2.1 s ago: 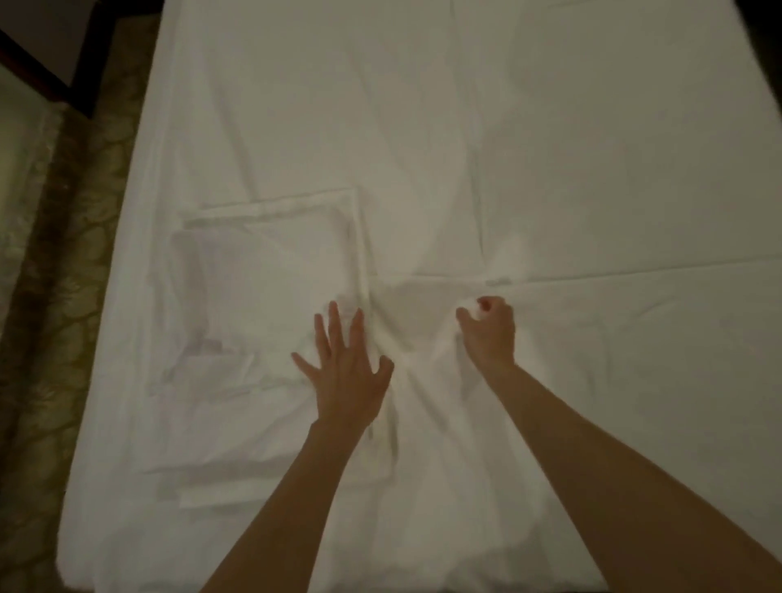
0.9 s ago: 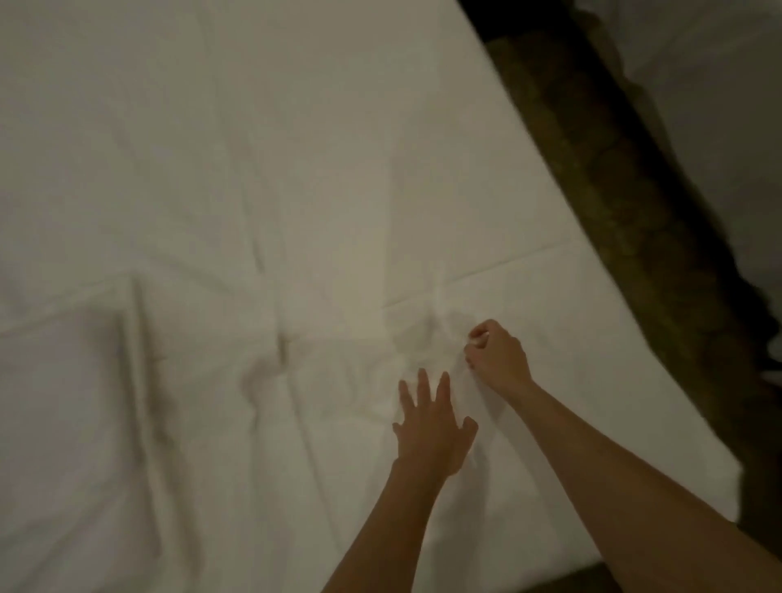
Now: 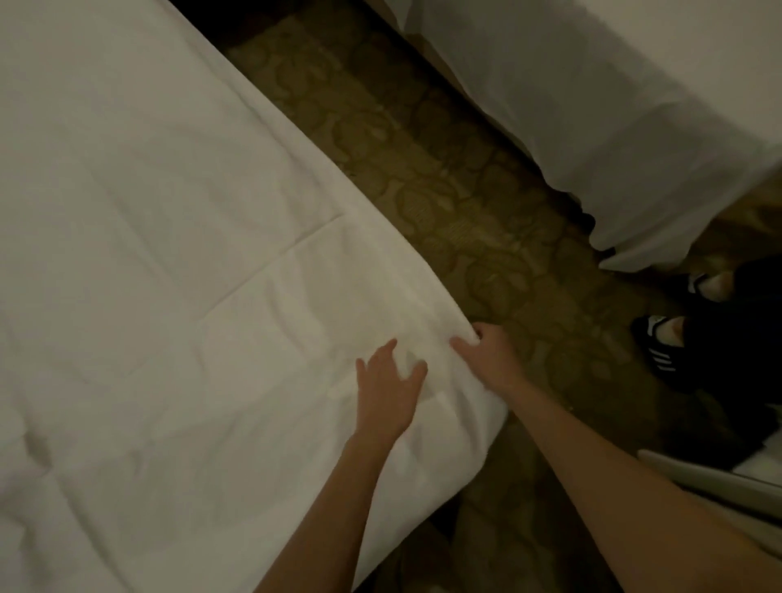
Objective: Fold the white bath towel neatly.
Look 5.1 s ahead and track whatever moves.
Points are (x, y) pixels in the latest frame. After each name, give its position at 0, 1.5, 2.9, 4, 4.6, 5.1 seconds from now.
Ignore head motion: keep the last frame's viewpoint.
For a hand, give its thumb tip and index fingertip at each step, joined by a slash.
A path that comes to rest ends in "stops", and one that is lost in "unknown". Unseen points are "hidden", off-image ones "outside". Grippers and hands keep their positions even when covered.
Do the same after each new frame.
large white bath towel: (171, 318) outside stops
stack of folded white linens: hidden outside outside (325, 354) (324, 346) (324, 346)
left hand: (419, 354)/(390, 336) outside outside (282, 466)/(298, 509) unknown
right hand: (450, 338)/(453, 337) outside outside (331, 380)/(324, 332) outside unknown

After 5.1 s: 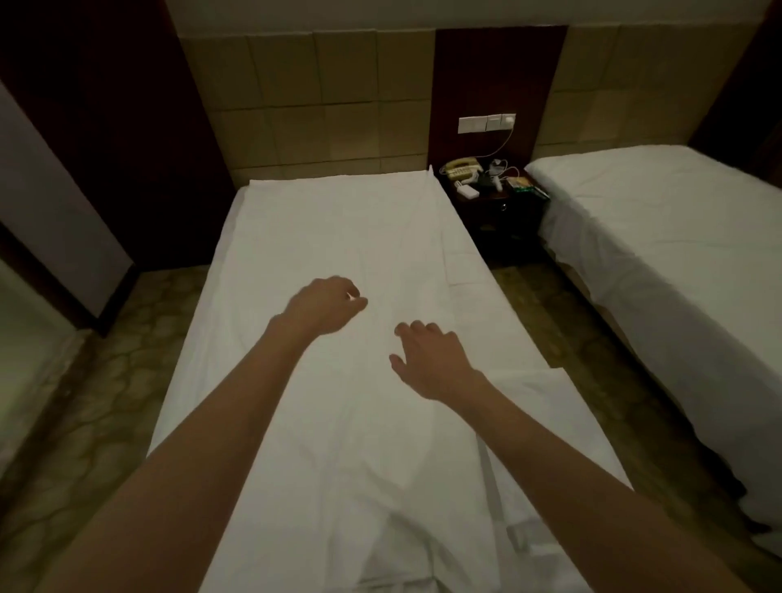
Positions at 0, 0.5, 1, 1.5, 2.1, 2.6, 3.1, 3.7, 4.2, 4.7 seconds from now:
large white bath towel: (342, 342) (342, 342) (342, 342) (342, 342) (330, 428) (327, 423) (332, 435) (317, 463) (320, 481) (322, 466)
left hand: (365, 298)/(355, 294) (295, 334)/(286, 334) (217, 363)/(209, 359) (260, 431)/(256, 426) (326, 544)/(328, 554) (306, 532)/(303, 542) (201, 539)/(198, 552) outside outside outside
right hand: (390, 351)/(400, 330) (338, 343)/(349, 319) (237, 327)/(262, 308) (279, 474)/(303, 454) (329, 554)/(338, 549) (302, 544)/(301, 549) (192, 546)/(195, 551) outside outside outside

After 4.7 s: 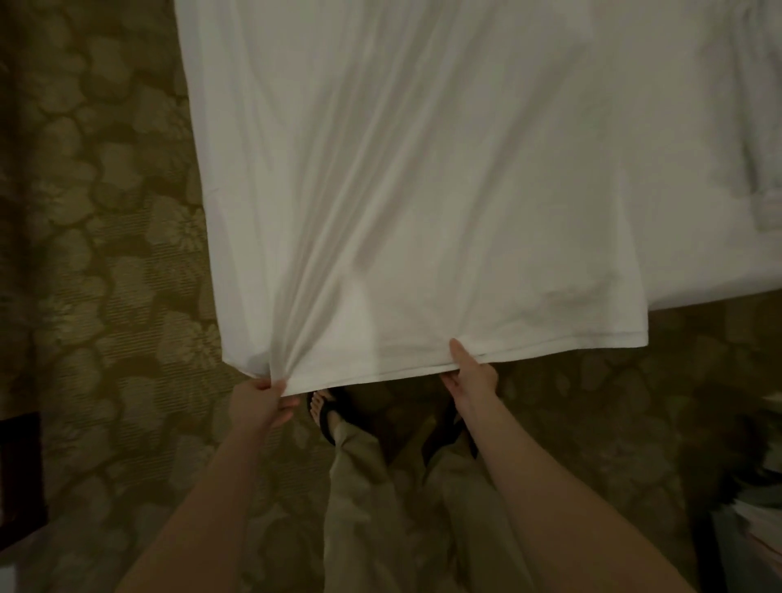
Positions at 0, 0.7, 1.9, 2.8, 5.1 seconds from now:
large white bath towel: (428, 159) (423, 132) (377, 10) outside (378, 25)
left hand: (281, 386)/(278, 387) (300, 277)/(287, 274) (333, 82)/(330, 79) (349, 7)/(339, 7) (276, 54)/(270, 95)
right hand: (445, 343)/(454, 350) (369, 307)/(373, 265) (380, 252)/(383, 249) (309, 115)/(336, 108) (303, 311)/(302, 322)

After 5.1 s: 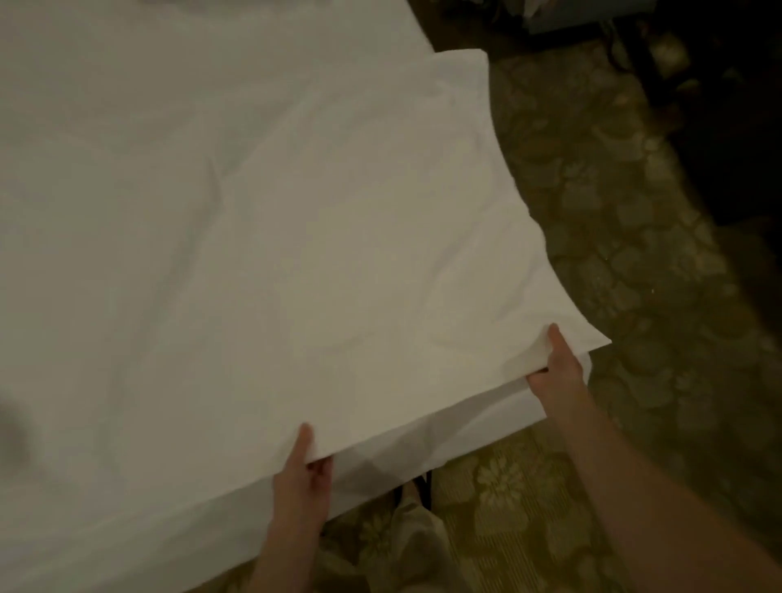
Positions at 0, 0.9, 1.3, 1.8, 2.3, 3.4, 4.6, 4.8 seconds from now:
large white bath towel: (244, 293) (316, 242) (321, 199) (345, 168) (312, 175) (198, 297) outside outside
left hand: (284, 409)/(317, 415) (450, 317)/(434, 299) (433, 217)/(416, 191) (408, 94)/(392, 61) (366, 95)/(354, 59) (198, 316)/(166, 294) outside outside
right hand: (546, 317)/(539, 327) (490, 274)/(505, 247) (451, 203)/(475, 181) (458, 55)/(463, 69) (377, 67)/(386, 33) (248, 281)/(254, 250) (73, 504)/(37, 477) (6, 485)/outside

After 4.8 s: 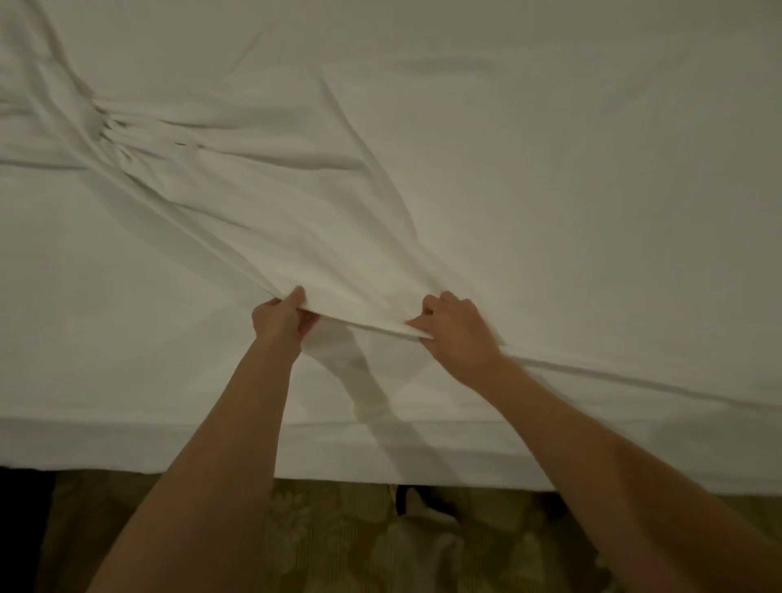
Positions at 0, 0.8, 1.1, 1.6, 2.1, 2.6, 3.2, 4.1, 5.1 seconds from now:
large white bath towel: (318, 245) (290, 239) (358, 228) (420, 207) (457, 178) (522, 194) (542, 202) (575, 224) (273, 236)
left hand: (306, 290)/(306, 293) (337, 319)/(313, 282) (450, 226)/(431, 195) (411, 96)/(391, 65) (469, 72)/(458, 40) (552, 119)/(550, 90) (584, 342)/(575, 291) (617, 416)/(606, 416) (322, 290)/(321, 251)
right hand: (424, 338)/(411, 329) (450, 310)/(460, 279) (494, 216)/(506, 191) (535, 94)/(548, 64) (573, 67)/(579, 45) (622, 106)/(630, 75) (629, 302)/(634, 263) (710, 420)/(709, 409) (373, 302)/(394, 263)

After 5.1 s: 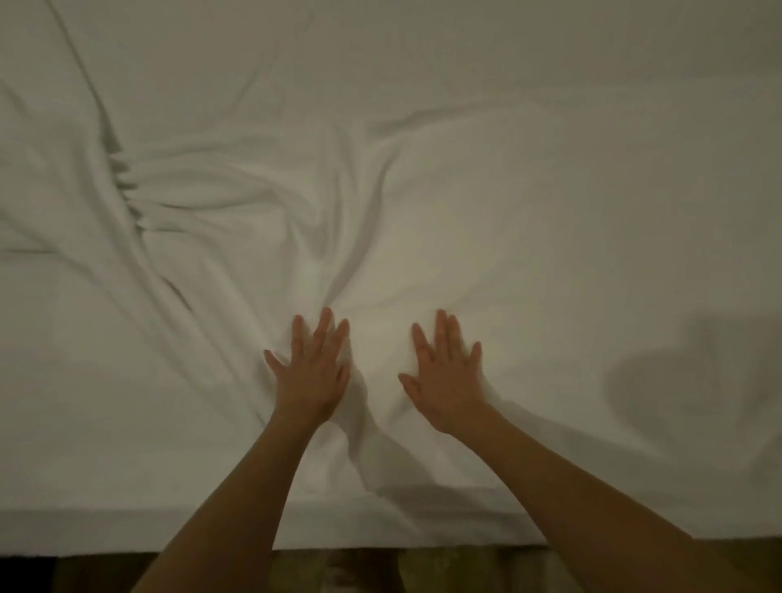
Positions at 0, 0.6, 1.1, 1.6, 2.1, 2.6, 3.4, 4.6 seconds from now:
large white bath towel: (293, 306) (159, 289) (124, 295) (108, 301) (92, 326) (93, 331) (146, 317) (118, 257)
left hand: (348, 356)/(343, 314) (151, 335)/(132, 319) (125, 300)/(108, 292) (48, 378)/(54, 375) (53, 460)/(56, 461) (44, 475)/(38, 477) (167, 296)/(160, 267) (93, 187)/(71, 153)
right hand: (402, 368)/(419, 322) (210, 396)/(226, 356) (109, 356)/(118, 352) (175, 410)/(183, 401) (250, 517)/(228, 508) (205, 512)/(214, 518) (270, 268)/(282, 234) (152, 211)/(157, 181)

